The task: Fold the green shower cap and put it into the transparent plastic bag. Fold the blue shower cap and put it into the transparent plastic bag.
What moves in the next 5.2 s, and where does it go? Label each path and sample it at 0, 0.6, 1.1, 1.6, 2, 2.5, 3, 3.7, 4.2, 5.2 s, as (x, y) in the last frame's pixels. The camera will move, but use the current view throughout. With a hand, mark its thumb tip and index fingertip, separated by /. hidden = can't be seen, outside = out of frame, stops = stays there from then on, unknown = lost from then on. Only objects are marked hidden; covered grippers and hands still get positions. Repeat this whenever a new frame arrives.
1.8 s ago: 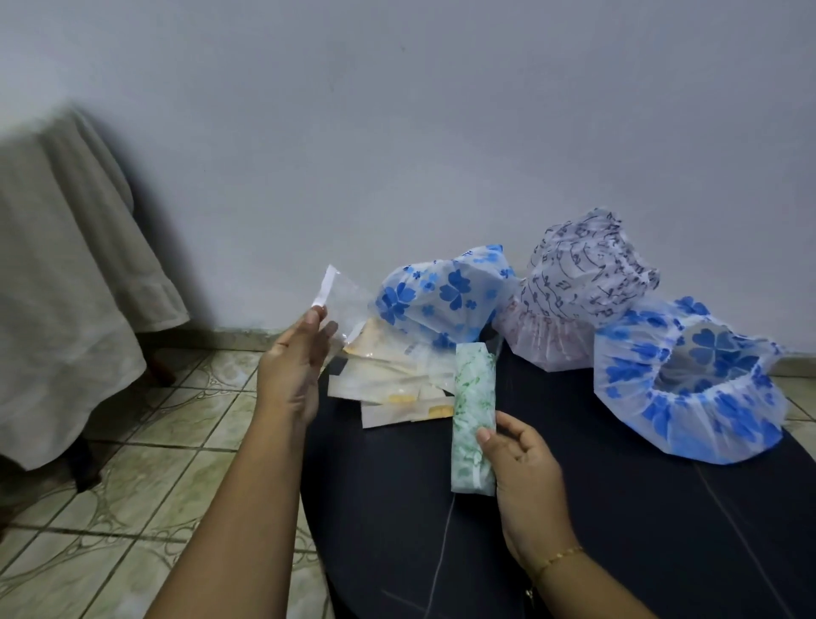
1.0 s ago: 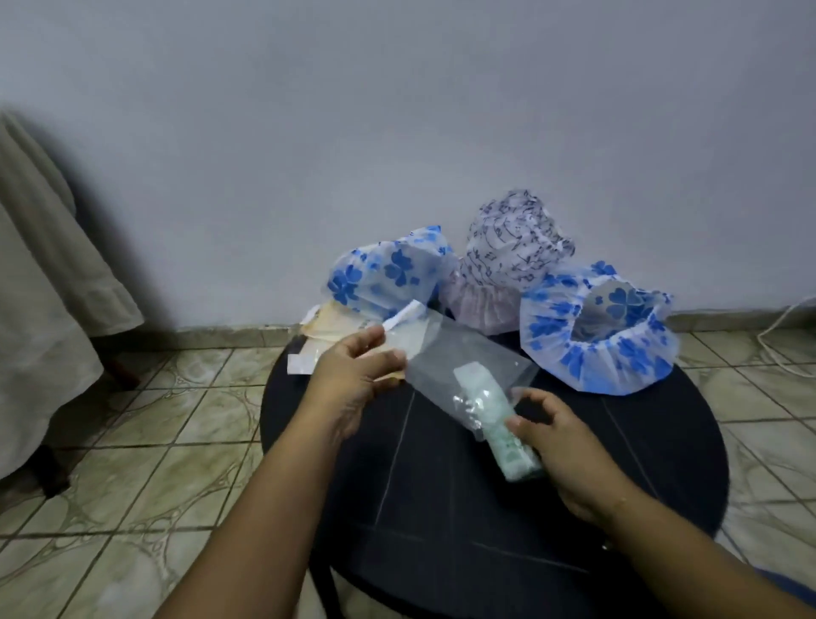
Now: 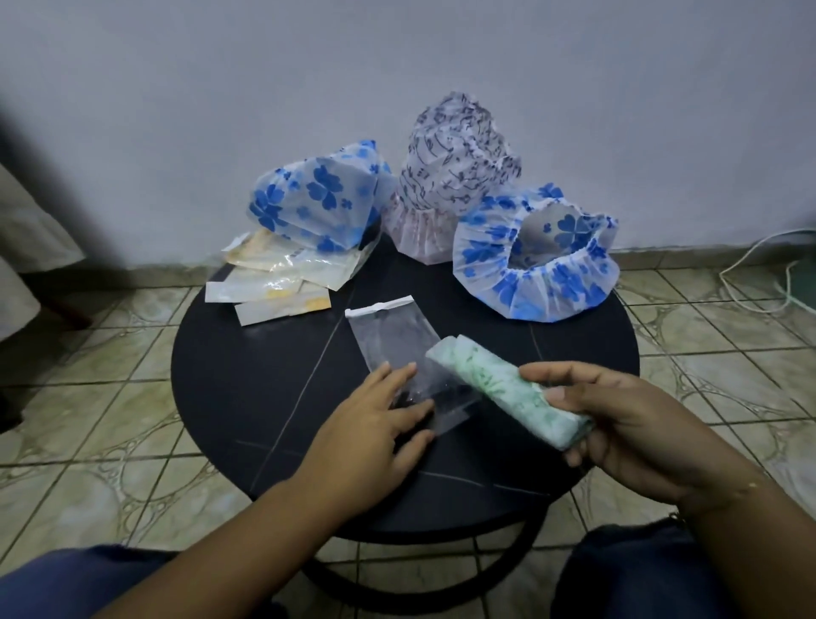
green patterned shower cap: (507, 391) (514, 423) (509, 413) (465, 418) (447, 390) (426, 364) (415, 330) (417, 328) (396, 297) (397, 286)
transparent plastic bag: (405, 360) (404, 350) (405, 348) (410, 335) (405, 334) (407, 343) (404, 339) (407, 335) (383, 300) (381, 289)
left hand: (430, 434)/(430, 410) (424, 410)/(428, 372) (423, 415)/(423, 380) (424, 415)/(427, 362) (435, 415)/(428, 356) (431, 410)/(436, 355) (423, 409)/(437, 366) (407, 385)/(425, 367) (364, 319)/(368, 309) (315, 242)/(314, 232)
right hand: (542, 403)/(514, 383) (558, 428)/(514, 415) (554, 409)/(515, 408) (484, 404)/(458, 386) (450, 397)/(438, 348) (444, 427)/(431, 401) (444, 398)/(434, 378) (419, 393)/(411, 362) (371, 331)/(384, 303) (339, 149)/(332, 145)

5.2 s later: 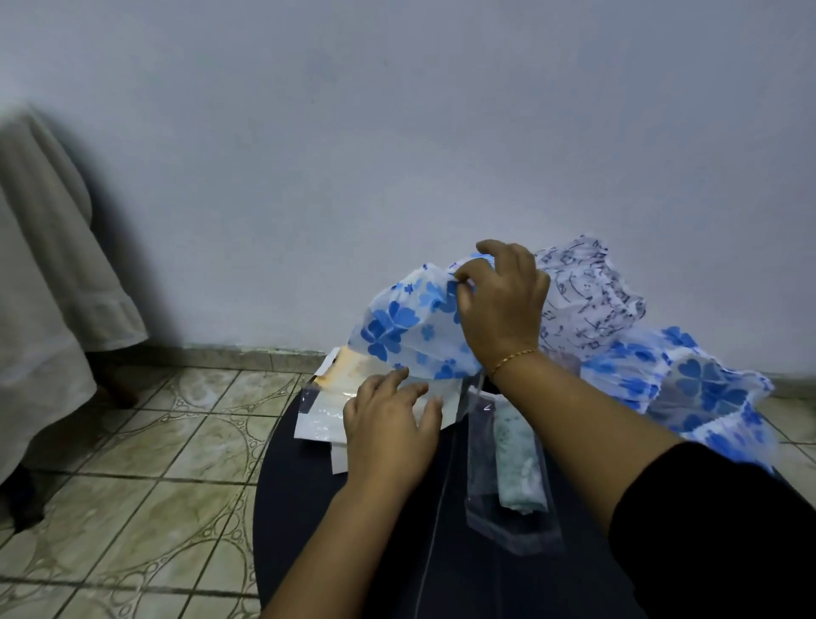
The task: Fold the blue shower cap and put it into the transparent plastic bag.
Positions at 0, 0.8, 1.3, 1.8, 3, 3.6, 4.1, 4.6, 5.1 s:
blue clover-print shower cap: (421, 322) (587, 557) (603, 591) outside (625, 612) outside outside outside outside
left hand: (435, 386)/(427, 368) (497, 487)/(500, 472) (467, 557)/(450, 559) (580, 587)/(526, 547) (475, 615)/(490, 527) outside (536, 567)/(499, 547) outside/(526, 547) (500, 591)/(471, 543)
right hand: (467, 287)/(461, 283) (745, 556)/(733, 574) (766, 614)/outside (794, 586)/(763, 553) outside/(799, 585) outside/(799, 585) (800, 581)/(782, 615) (812, 582)/(797, 615) (771, 617)/(776, 566)

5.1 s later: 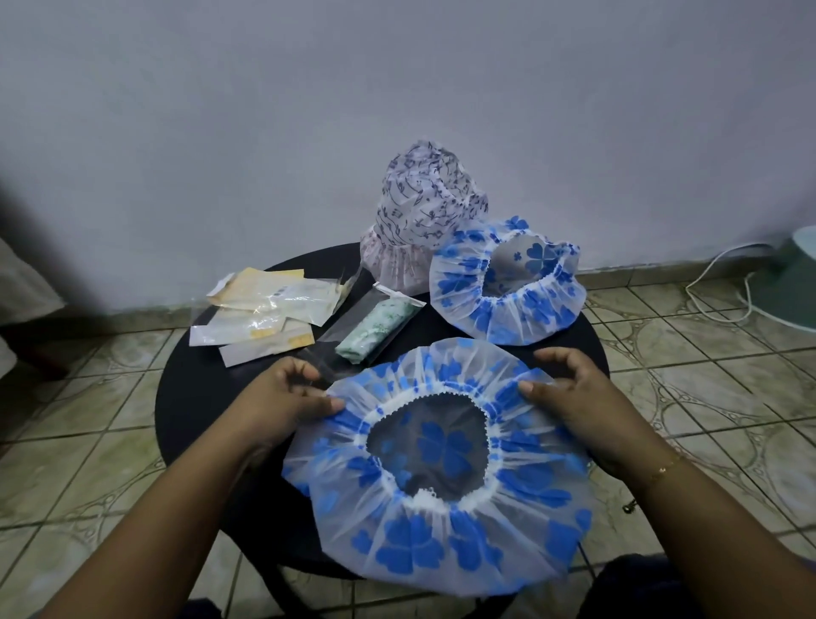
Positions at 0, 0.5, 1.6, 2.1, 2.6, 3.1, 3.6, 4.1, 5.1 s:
blue clover-print shower cap: (440, 461) (445, 462) (449, 449) (459, 455) (458, 462) (461, 465) (466, 471) (466, 471) (455, 406)
left hand: (343, 411)/(319, 383) (323, 434)/(357, 395) (370, 516)/(366, 388) (407, 485)/(369, 460) (423, 444)/(411, 373) (399, 422)/(382, 386) (391, 411)/(401, 363) (380, 402)/(375, 371) (357, 436)/(329, 459)
right hand: (516, 386)/(527, 358) (533, 394)/(516, 390) (508, 466)/(518, 381) (512, 409)/(536, 396) (496, 415)/(501, 371) (506, 399)/(500, 377) (508, 404)/(496, 368) (542, 384)/(524, 356) (578, 401)/(576, 432)

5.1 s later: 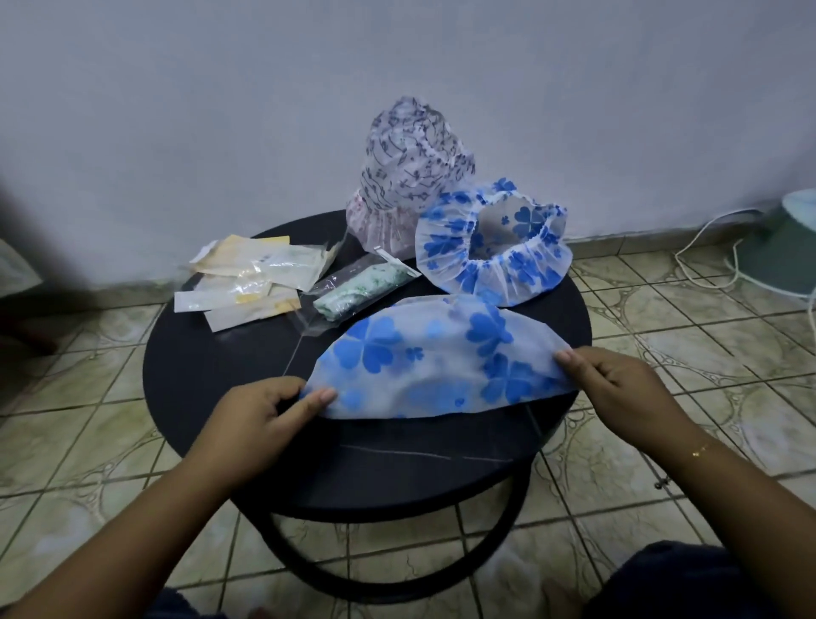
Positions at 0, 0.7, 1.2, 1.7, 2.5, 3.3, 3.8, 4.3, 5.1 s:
blue clover-print shower cap: (437, 360) (429, 357) (435, 355) (432, 356) (424, 359) (382, 386) (386, 388) (393, 389) (385, 376)
left hand: (340, 388)/(315, 413) (332, 360)/(313, 360) (442, 362)/(442, 336) (441, 368)/(437, 305) (427, 380)/(407, 315) (331, 399)/(324, 405) (354, 436)/(333, 427) (372, 439)/(361, 404) (389, 485)/(386, 455)
right hand: (557, 353)/(555, 384) (528, 331)/(546, 350) (486, 293)/(480, 299) (470, 304)/(485, 322) (421, 357)/(441, 313) (420, 328)/(443, 314) (385, 321)/(404, 297) (400, 320)/(410, 298) (419, 454)/(410, 460)

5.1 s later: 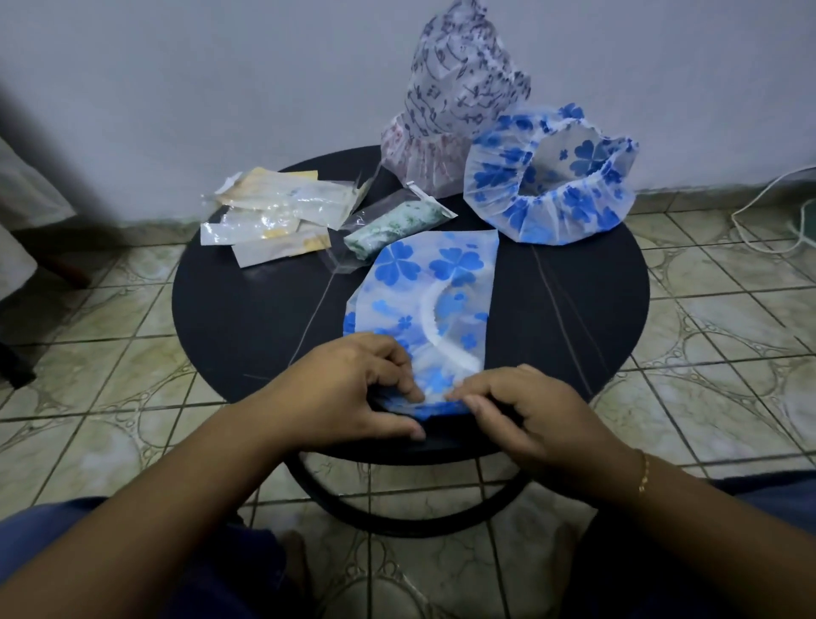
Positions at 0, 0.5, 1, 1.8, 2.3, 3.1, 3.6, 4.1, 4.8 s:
blue clover-print shower cap: (426, 319) (432, 316) (433, 314) (431, 315) (427, 313) (428, 306) (431, 301) (431, 319) (435, 312)
left hand: (428, 431)/(422, 401) (433, 371)/(434, 367) (436, 355)/(428, 363) (444, 386)/(451, 380) (459, 356)/(438, 348) (440, 339)/(444, 337) (453, 356)/(449, 336) (432, 355)/(428, 336) (431, 356)/(431, 331)
right hand: (462, 402)/(450, 407) (471, 349)/(486, 366) (477, 341)/(487, 341) (477, 420)/(470, 385) (486, 349)/(488, 344) (469, 338)/(465, 337) (472, 354)/(462, 328) (473, 326)/(476, 314) (456, 360)/(455, 315)

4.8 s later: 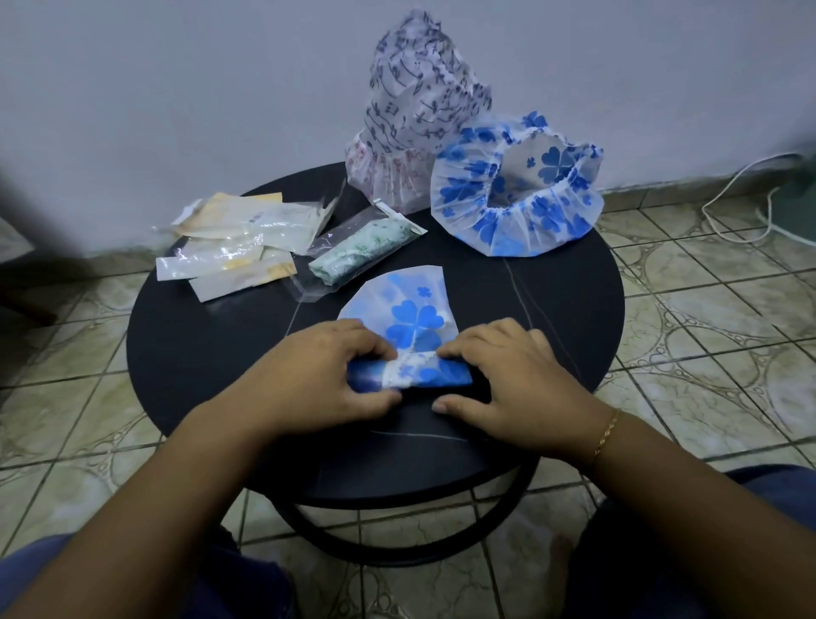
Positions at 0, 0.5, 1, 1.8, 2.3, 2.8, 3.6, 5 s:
blue clover-print shower cap: (404, 341) (400, 349) (400, 344) (392, 338) (381, 328) (387, 315) (374, 321) (342, 245)
left hand: (401, 391)/(402, 360) (395, 351)/(366, 348) (387, 360)/(399, 350) (376, 338)/(382, 326) (391, 331)/(391, 312) (374, 317)/(378, 292) (372, 341)/(369, 283) (359, 283)/(362, 276)
right hand: (429, 391)/(426, 341) (438, 326)/(445, 326) (424, 331)/(421, 322) (405, 325)/(410, 308) (391, 348)/(378, 315) (397, 291)/(379, 289) (382, 332)/(381, 282) (357, 279)/(342, 257)

